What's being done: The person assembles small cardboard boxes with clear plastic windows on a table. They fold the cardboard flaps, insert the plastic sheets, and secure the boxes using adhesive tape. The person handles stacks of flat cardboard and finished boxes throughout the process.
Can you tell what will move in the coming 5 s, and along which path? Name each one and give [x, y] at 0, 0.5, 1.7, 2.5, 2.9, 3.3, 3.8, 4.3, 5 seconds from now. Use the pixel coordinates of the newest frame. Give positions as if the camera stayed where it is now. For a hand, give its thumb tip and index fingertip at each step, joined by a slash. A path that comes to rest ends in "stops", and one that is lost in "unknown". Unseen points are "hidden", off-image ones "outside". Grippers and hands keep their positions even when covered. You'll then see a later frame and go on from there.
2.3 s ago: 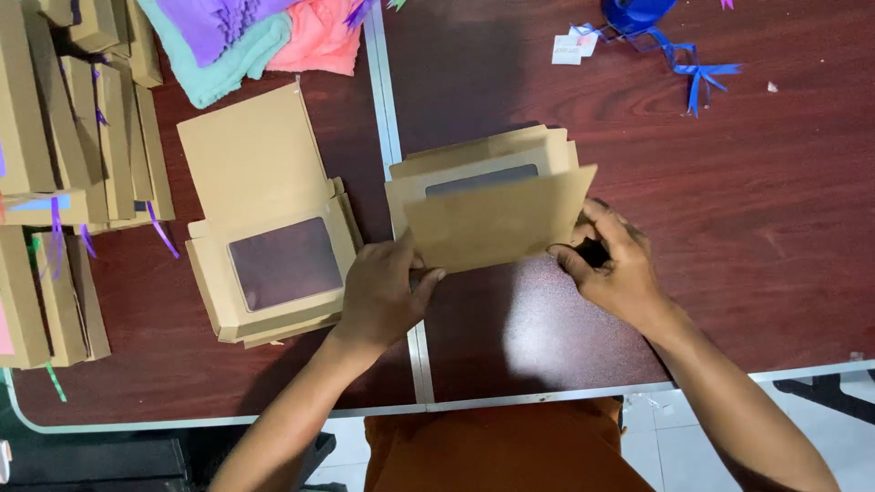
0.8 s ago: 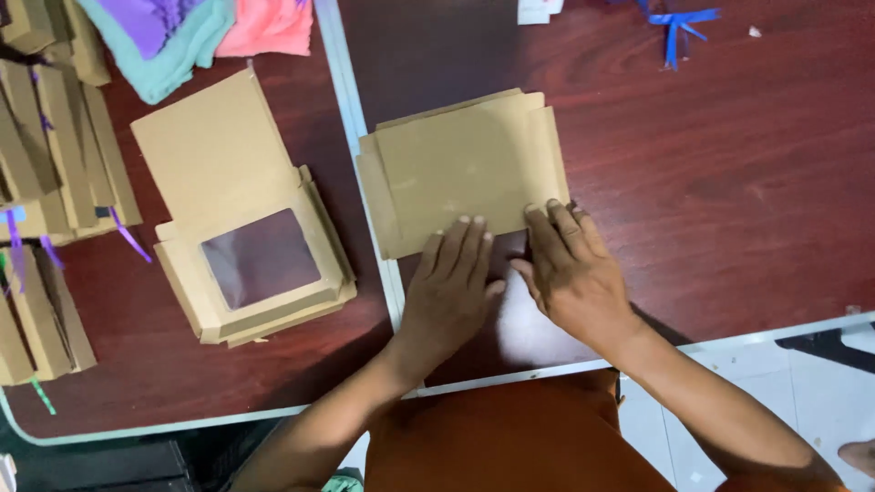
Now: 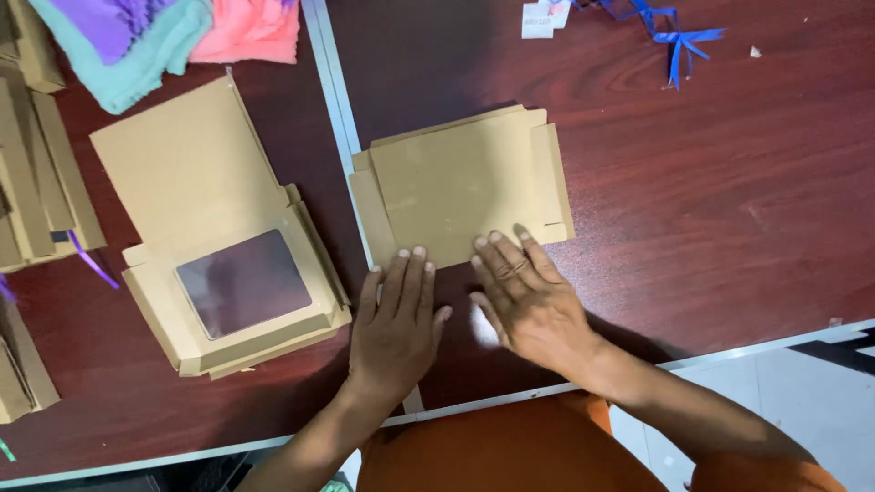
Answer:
brown cardboard box with clear window: [461, 186] [458, 187] [476, 205] [470, 198] [470, 198] [476, 204] [472, 207] [462, 209] [463, 193]
left hand: [453, 305]/[432, 263] [452, 306]/[429, 267] [441, 292]/[416, 296] [451, 275]/[433, 256] [443, 277]/[432, 258] [435, 282]/[438, 260] [430, 282]/[435, 258] [434, 192]/[411, 142] [444, 204]/[414, 150]
right hand: [466, 296]/[471, 262] [524, 277]/[531, 249] [546, 266]/[567, 238] [478, 311]/[490, 282] [532, 290]/[544, 272] [541, 294]/[555, 273] [540, 287]/[553, 278] [420, 184]/[415, 149] [509, 121]/[530, 58]

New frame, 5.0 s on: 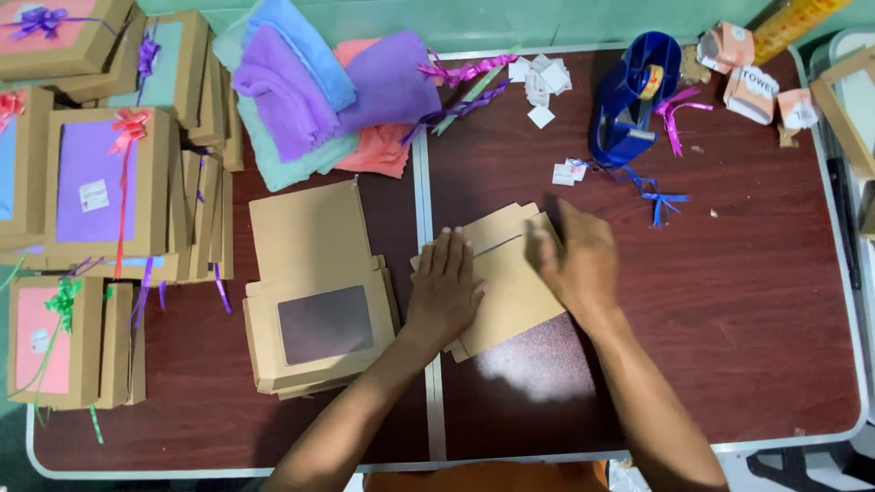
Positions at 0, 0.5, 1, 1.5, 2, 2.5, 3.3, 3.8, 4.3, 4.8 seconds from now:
brown cardboard box with clear window: [500, 280] [529, 306] [540, 343] [534, 352] [584, 316] [513, 250] stops
left hand: [486, 286]/[469, 244] [506, 313]/[487, 301] [513, 300]/[501, 260] [509, 271]/[512, 267] [548, 320]/[540, 298] [511, 338]/[510, 312] [506, 318]/[498, 289] [493, 317]/[491, 287] [516, 318]/[512, 314] [506, 305]/[502, 290]
right hand: [541, 236]/[559, 200] [586, 284]/[580, 282] [585, 291]/[589, 285] [574, 290]/[564, 278] [683, 310]/[679, 307] [580, 361]/[590, 350] [543, 328]/[552, 318] [580, 339]/[600, 335] [560, 325]/[566, 325] [531, 334]/[526, 317]

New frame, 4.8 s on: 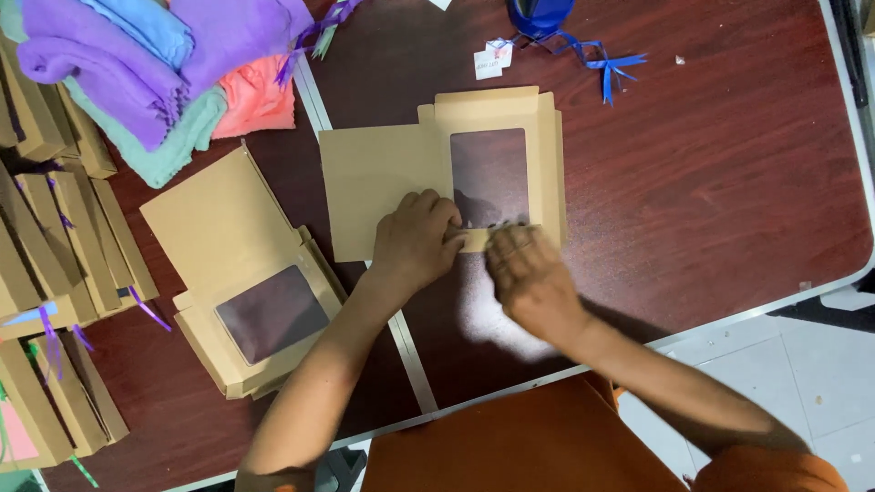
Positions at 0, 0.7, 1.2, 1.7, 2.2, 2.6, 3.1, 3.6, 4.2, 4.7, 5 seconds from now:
brown cardboard box with clear window: [446, 178] [446, 178] [454, 190] [446, 189] [442, 180] [454, 200] [438, 244] [474, 219] [460, 190] [447, 201] [448, 193]
left hand: [462, 242]/[453, 226] [455, 241]/[450, 225] [413, 240]/[432, 236] [420, 266]/[423, 247] [421, 249]/[416, 241] [376, 192]/[371, 147] [423, 194]/[421, 160] [487, 208]/[483, 180] [449, 314]/[401, 282] [423, 317]/[396, 286] [409, 284]/[422, 290]
right hand: [491, 269]/[481, 252] [509, 275]/[523, 246] [501, 273]/[524, 244] [444, 262]/[452, 256] [460, 255]/[449, 225] [463, 275]/[469, 277] [469, 345]/[480, 330] [556, 160]/[546, 146] [559, 211]/[559, 209] [519, 244]/[549, 235] [416, 323]/[432, 314]

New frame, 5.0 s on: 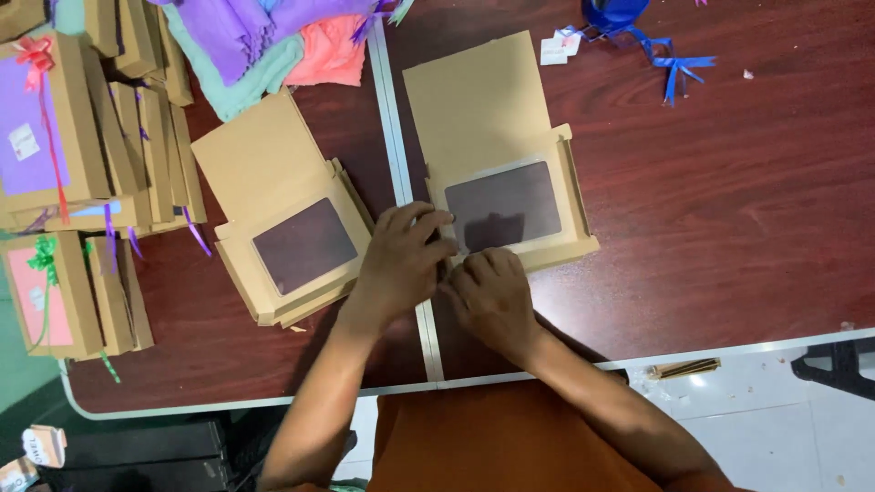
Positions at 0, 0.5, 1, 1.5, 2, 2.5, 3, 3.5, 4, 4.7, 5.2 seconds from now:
brown cardboard box with clear window: [495, 161] [493, 158] [486, 200] [479, 212] [500, 227] [529, 230] [509, 251] [493, 248] [484, 248] [481, 251] [489, 256]
left hand: [441, 244]/[453, 251] [435, 245]/[434, 254] [486, 299]/[478, 303] [570, 172]/[566, 173] [560, 172]/[572, 169] [562, 139]/[572, 134] [512, 175]/[508, 136] [485, 171]/[482, 137] [482, 175]/[473, 137] [400, 151]/[407, 143] [404, 170]/[405, 158]
right hand: [441, 282]/[458, 277] [463, 274]/[467, 279] [591, 237]/[627, 231] [604, 214]/[607, 210] [601, 178]/[609, 175] [587, 177]/[609, 160] [546, 177]/[551, 152] [533, 169]/[531, 148] [521, 169]/[520, 153] [576, 196]/[584, 179] [564, 198]/[577, 182]

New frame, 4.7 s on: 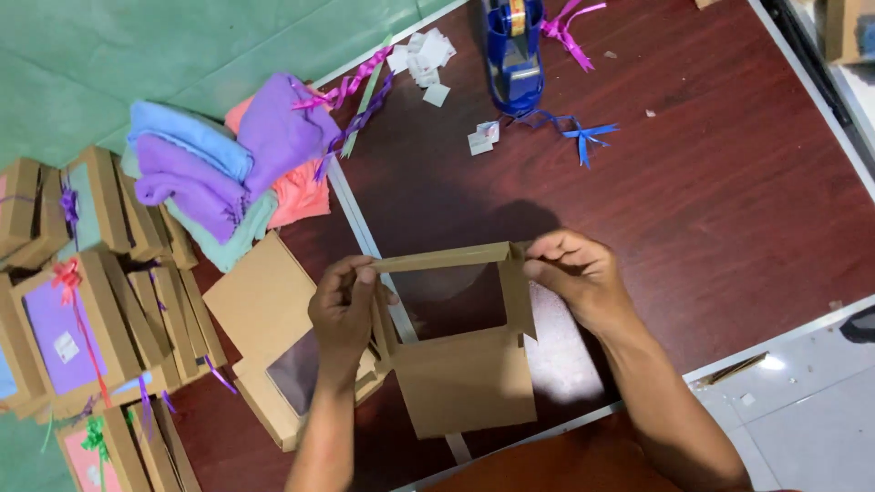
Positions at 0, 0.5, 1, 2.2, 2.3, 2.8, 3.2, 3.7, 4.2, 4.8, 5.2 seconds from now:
brown cardboard box with clear window: [457, 339] [465, 342] [464, 350] [489, 337] [491, 333] [512, 268] [507, 274] [512, 269] [513, 271] [519, 267] [499, 277]
left hand: [364, 274]/[370, 264] [373, 287]/[372, 275] [371, 286]/[376, 275] [392, 302]/[390, 293] [391, 306]/[389, 298] [423, 295]/[416, 300] [423, 286]/[422, 247] [445, 261]/[429, 232] [445, 260]/[431, 235] stops
right hand: [525, 268]/[528, 251] [514, 273]/[521, 257] [516, 277]/[521, 261] [502, 258]/[502, 222] [494, 248]/[489, 223] [414, 241]/[402, 237] [587, 274]/[590, 268] [525, 333]/[530, 326] [578, 280]/[608, 256] [579, 280]/[606, 259] [554, 316]/[564, 300]

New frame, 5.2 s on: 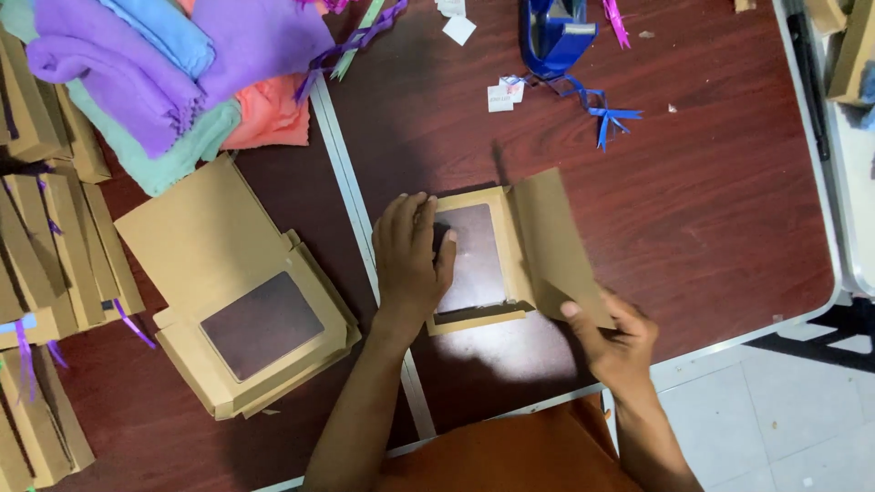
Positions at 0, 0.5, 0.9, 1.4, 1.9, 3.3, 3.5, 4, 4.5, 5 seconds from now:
brown cardboard box with clear window: [509, 254] [508, 255] [512, 255] [469, 265] [461, 264] [509, 362] [508, 412] [498, 416] [485, 362] [496, 423]
left hand: [450, 231]/[434, 200] [449, 232]/[432, 201] [449, 232]/[431, 201] [420, 234]/[420, 203] [415, 231]/[397, 194] [440, 343]/[407, 286] [447, 374]/[441, 332] [439, 386]/[424, 342] [436, 369]/[428, 334] [446, 414]/[443, 383]
right hand: [560, 303]/[574, 289] [544, 295]/[549, 300] [544, 298]/[547, 281] [484, 335]/[498, 294] [497, 326]/[491, 301] [520, 292]/[506, 279] [512, 345]/[498, 332] [502, 357]/[503, 340] [515, 313]/[519, 312] [521, 365]/[518, 351]

